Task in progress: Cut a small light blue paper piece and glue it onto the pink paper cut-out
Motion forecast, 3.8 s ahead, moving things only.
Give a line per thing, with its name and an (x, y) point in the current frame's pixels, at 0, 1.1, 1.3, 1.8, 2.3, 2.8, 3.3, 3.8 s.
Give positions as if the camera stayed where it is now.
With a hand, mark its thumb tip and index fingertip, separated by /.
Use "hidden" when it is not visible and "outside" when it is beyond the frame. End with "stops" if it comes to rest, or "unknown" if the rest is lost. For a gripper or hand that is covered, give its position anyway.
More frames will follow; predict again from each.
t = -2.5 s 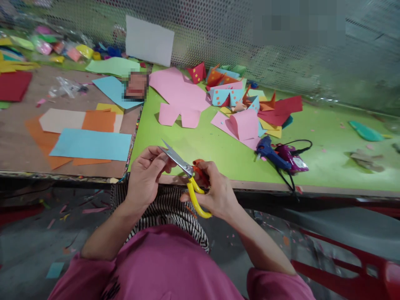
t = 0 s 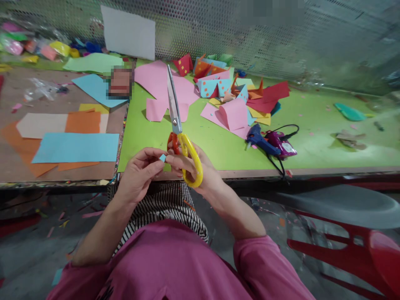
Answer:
scissors with yellow and red handles: (177, 129) (179, 140) (186, 130) (186, 132) (176, 137) (180, 144) (181, 136) (177, 139)
small light blue paper piece: (162, 157) (169, 160) (171, 157) (170, 158) (169, 172) (165, 164) (168, 160) (164, 160)
left hand: (166, 161)/(162, 154) (168, 159)/(163, 161) (165, 154)/(164, 160) (171, 157)/(166, 163) (164, 170)/(167, 167) (164, 165)/(157, 162) (166, 166)/(163, 163) (165, 161)/(159, 161)
right hand: (163, 158)/(172, 148) (165, 162)/(181, 146) (170, 153)/(181, 144) (168, 154)/(180, 144) (166, 166)/(175, 158) (165, 170)/(180, 151) (166, 164)/(180, 148) (163, 165)/(179, 149)

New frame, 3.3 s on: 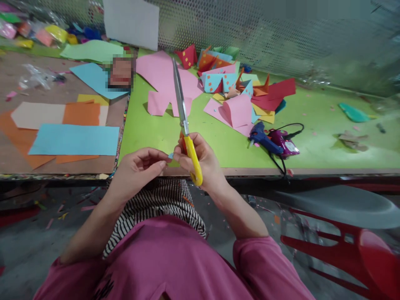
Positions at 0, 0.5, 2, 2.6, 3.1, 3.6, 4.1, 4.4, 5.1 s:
scissors with yellow and red handles: (185, 131) (181, 133) (193, 170) (194, 172) stops
small light blue paper piece: (171, 156) (167, 155) (158, 163) (160, 164) stops
left hand: (169, 162)/(165, 158) (167, 157)/(161, 156) (161, 165)/(157, 161) (161, 167)/(158, 162) (161, 170)/(159, 162) (165, 167)/(162, 165) stops
right hand: (169, 160)/(183, 143) (166, 160)/(182, 145) (187, 198)/(197, 164) (189, 200)/(199, 165) (189, 202)/(199, 167) (191, 199)/(201, 169) (191, 200)/(201, 166) (192, 200)/(202, 167) (192, 200)/(203, 169)

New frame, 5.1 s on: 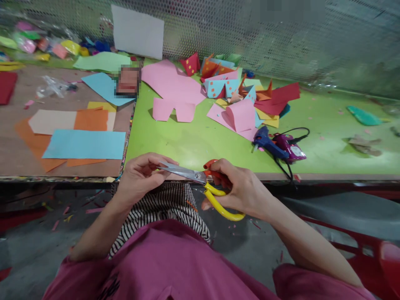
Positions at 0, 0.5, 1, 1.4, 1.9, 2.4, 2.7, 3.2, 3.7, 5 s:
scissors with yellow and red handles: (201, 178) (211, 161) (200, 164) (211, 143) (218, 150) (219, 150) (219, 149) (218, 139) stops
small light blue paper piece: (167, 169) (159, 151) (163, 150) (174, 143) (208, 125) stops
blue hot glue gun: (266, 142) (266, 142) (266, 142) (266, 142) (266, 142) (266, 142) (266, 142) (265, 139) (268, 110) (178, 110)
left hand: (168, 174)/(166, 169) (161, 152)/(155, 154) (164, 151)/(158, 153) (176, 145)/(172, 145) (207, 128)/(207, 126) (207, 127)/(203, 127) (209, 124)/(201, 126) (166, 101)/(163, 101) (157, 111)/(154, 105) (157, 112)/(160, 110)
right hand: (196, 204)/(206, 174) (213, 179)/(216, 172) (199, 181)/(207, 169) (212, 153)/(218, 139) (221, 163)/(217, 147) (220, 163)/(215, 149) (224, 153)/(219, 146) (264, 147)/(269, 131) (262, 114)/(264, 110) (169, 113)/(174, 127)

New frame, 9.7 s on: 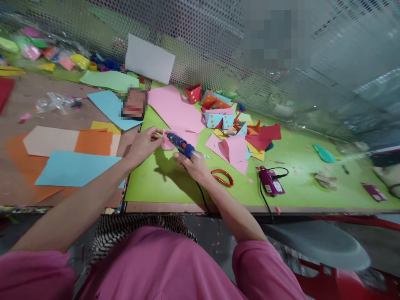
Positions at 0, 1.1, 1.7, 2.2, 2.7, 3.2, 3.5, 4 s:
right hand: (172, 151)/(179, 157) (174, 147)/(180, 160) (174, 148)/(179, 159) (174, 149)/(180, 159) (175, 148)/(178, 159) (176, 148)/(178, 158) (177, 148)/(180, 157) (181, 147)/(181, 159)

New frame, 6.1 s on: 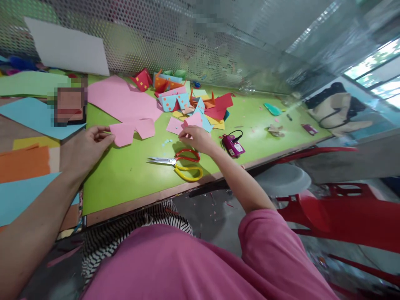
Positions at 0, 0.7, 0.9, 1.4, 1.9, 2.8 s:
small light blue paper piece: (169, 142) (172, 139) (172, 141) (138, 150) (115, 126) (118, 127)
pink paper cut-out: (134, 130) (134, 130) (133, 130) (134, 131) (124, 132) (126, 131)
right hand: (183, 138)/(180, 138) (175, 140)/(173, 141) (175, 141)/(172, 142) (138, 148)/(136, 150) (118, 125)/(121, 121) (123, 121)/(123, 118)

